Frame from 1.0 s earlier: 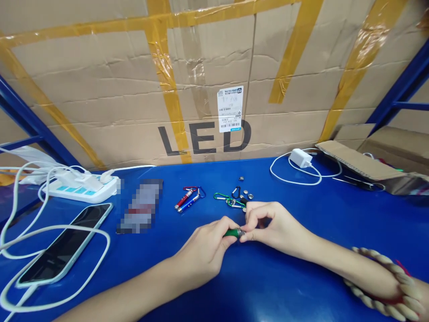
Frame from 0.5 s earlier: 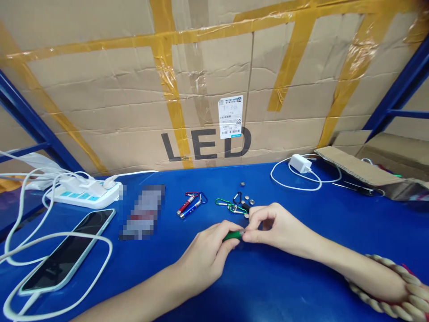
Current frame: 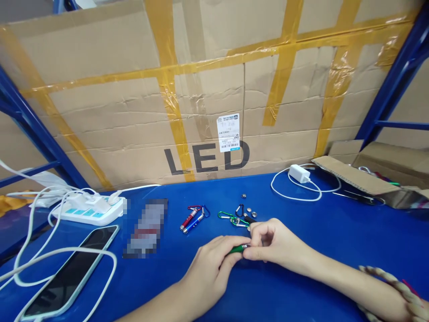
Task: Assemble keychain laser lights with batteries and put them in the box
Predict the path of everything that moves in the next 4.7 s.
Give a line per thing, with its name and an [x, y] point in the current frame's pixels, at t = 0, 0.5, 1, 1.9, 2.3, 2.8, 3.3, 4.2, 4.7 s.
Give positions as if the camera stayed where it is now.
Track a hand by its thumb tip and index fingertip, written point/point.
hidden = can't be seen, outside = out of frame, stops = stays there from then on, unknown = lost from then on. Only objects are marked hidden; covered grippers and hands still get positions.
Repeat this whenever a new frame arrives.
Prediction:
green laser pointer body: [237, 250] [229, 242] [232, 248] stops
small silver end cap: [245, 247] [241, 236] [244, 244] stops
left hand: [239, 250]/[255, 245] [235, 242]/[241, 239] [237, 248]/[243, 254] [236, 247]/[241, 250] [236, 248]/[244, 248] [236, 248]/[244, 245] stops
right hand: [242, 263]/[258, 258] [240, 238]/[239, 234] [243, 244]/[251, 251] [243, 240]/[251, 250] [243, 239]/[247, 248] [244, 240]/[250, 248] [243, 241]/[250, 249] [242, 239]/[251, 248] [242, 237]/[252, 249]

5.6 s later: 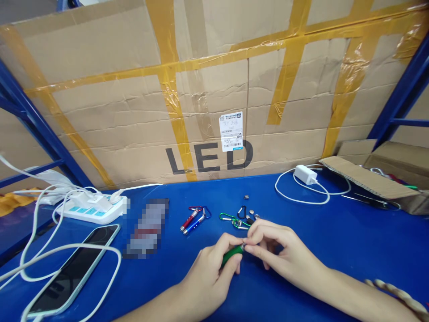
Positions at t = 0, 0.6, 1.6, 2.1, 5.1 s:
green laser pointer body: [233, 252] [233, 252] [234, 248] [233, 245] [226, 263]
left hand: [238, 253]/[246, 249] [238, 254]/[246, 251] [237, 249]/[250, 243] [237, 248]/[245, 244] outside
right hand: [243, 244]/[255, 255] [243, 244]/[255, 256] [244, 245]/[248, 253] [244, 244]/[246, 246] unknown

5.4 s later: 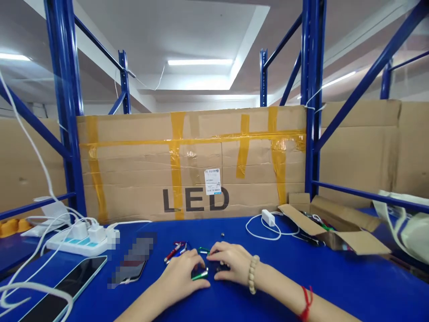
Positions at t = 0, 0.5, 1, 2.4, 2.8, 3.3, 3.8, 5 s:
green laser pointer body: [199, 276] [204, 262] [200, 255] [205, 262] [206, 267] [203, 266] [202, 266] [208, 272]
small silver end cap: [215, 266] [215, 266] [215, 266] [215, 266] [215, 266] [215, 266] [224, 262] [215, 275]
left hand: [207, 283]/[205, 270] [205, 264]/[206, 265] [202, 258]/[203, 257] [209, 266]/[215, 268] [210, 271]/[213, 274] [204, 270]/[206, 275] [205, 269]/[206, 274] [210, 278]/[216, 279]
right hand: [215, 281]/[206, 263] [209, 273]/[205, 263] [210, 277]/[207, 267] [210, 263]/[211, 266] [210, 266]/[212, 268] [221, 269]/[216, 262] [221, 266]/[220, 261] [210, 279]/[215, 268]

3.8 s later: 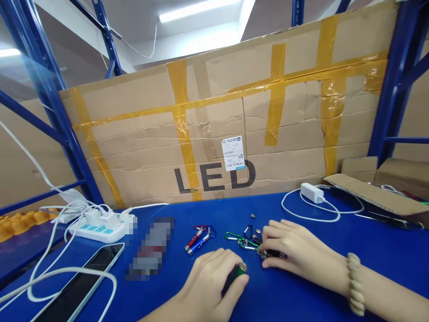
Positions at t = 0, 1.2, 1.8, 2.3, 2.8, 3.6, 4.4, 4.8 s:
green laser pointer body: [237, 271] [251, 287] [244, 275] [247, 291] [247, 290] [239, 269] [249, 290] [250, 286]
small silver end cap: [263, 255] [259, 284] [254, 274] [260, 292] [258, 290] [252, 267] [258, 289] [257, 288]
left hand: [241, 272]/[243, 277] [252, 288]/[262, 287] [247, 277]/[258, 290] [252, 292]/[269, 303] [249, 290]/[268, 290] [243, 268]/[257, 269] [251, 292]/[262, 310] [250, 286]/[262, 287]
right hand: [261, 261]/[257, 254] [253, 290]/[255, 270] [254, 285]/[255, 271] [262, 293]/[264, 300] [251, 295]/[265, 304] [246, 272]/[259, 275] [250, 295]/[270, 302] [242, 287]/[264, 297]

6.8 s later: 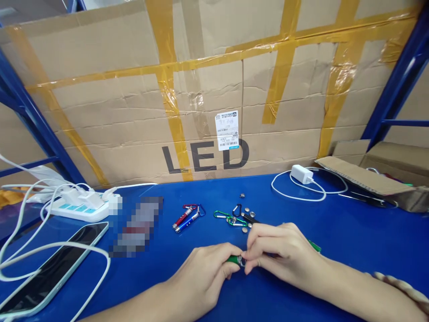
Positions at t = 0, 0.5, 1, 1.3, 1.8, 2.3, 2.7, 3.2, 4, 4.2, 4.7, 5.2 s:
green laser pointer body: [233, 259] [230, 262] [230, 260] [230, 254] [232, 251] [236, 267] [236, 264] [233, 258] [234, 266] [237, 271] [236, 271] [235, 267]
small silver end cap: [243, 261] [242, 261] [240, 259] [241, 253] [243, 248] [247, 267] [245, 262] [242, 257] [243, 268] [246, 273] [246, 274] [245, 269]
left hand: [233, 260]/[246, 269] [232, 261]/[236, 269] [238, 258]/[237, 266] [237, 257]/[243, 251] [233, 254]/[243, 248] [241, 267]/[253, 271] [237, 262]/[249, 265] [236, 259]/[245, 267] [244, 264]/[255, 282] [246, 270]/[254, 286] [244, 269]/[256, 286] [239, 265]/[256, 270]
right hand: [242, 259]/[248, 268] [233, 263]/[247, 266] [231, 262]/[251, 261] [235, 257]/[250, 257] [237, 255]/[252, 253] [239, 276]/[263, 256] [235, 274]/[263, 254] [236, 270]/[249, 258] [251, 258]/[254, 274] [253, 265]/[255, 282] [252, 266]/[258, 282] [248, 264]/[254, 279]

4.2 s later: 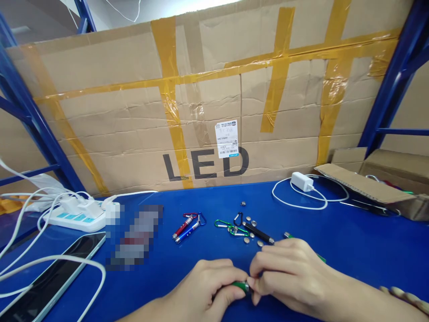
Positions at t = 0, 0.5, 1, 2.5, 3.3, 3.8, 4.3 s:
green laser pointer body: [239, 285] [238, 286] [237, 282] [228, 263] [229, 265] [231, 264] [230, 260]
small silver end cap: [249, 288] [249, 289] [248, 284] [242, 262] [242, 265] [240, 263] [237, 259]
left hand: [249, 284]/[258, 303] [247, 284]/[260, 303] [241, 278]/[259, 285] [236, 264]/[238, 273] [238, 268]/[252, 263] [235, 264]/[251, 263] [231, 262]/[245, 265]
right hand: [256, 279]/[259, 298] [255, 280]/[262, 298] [251, 278]/[258, 295] [238, 269]/[245, 266] [233, 274]/[252, 275] [233, 269]/[255, 272] [252, 258]/[244, 260]

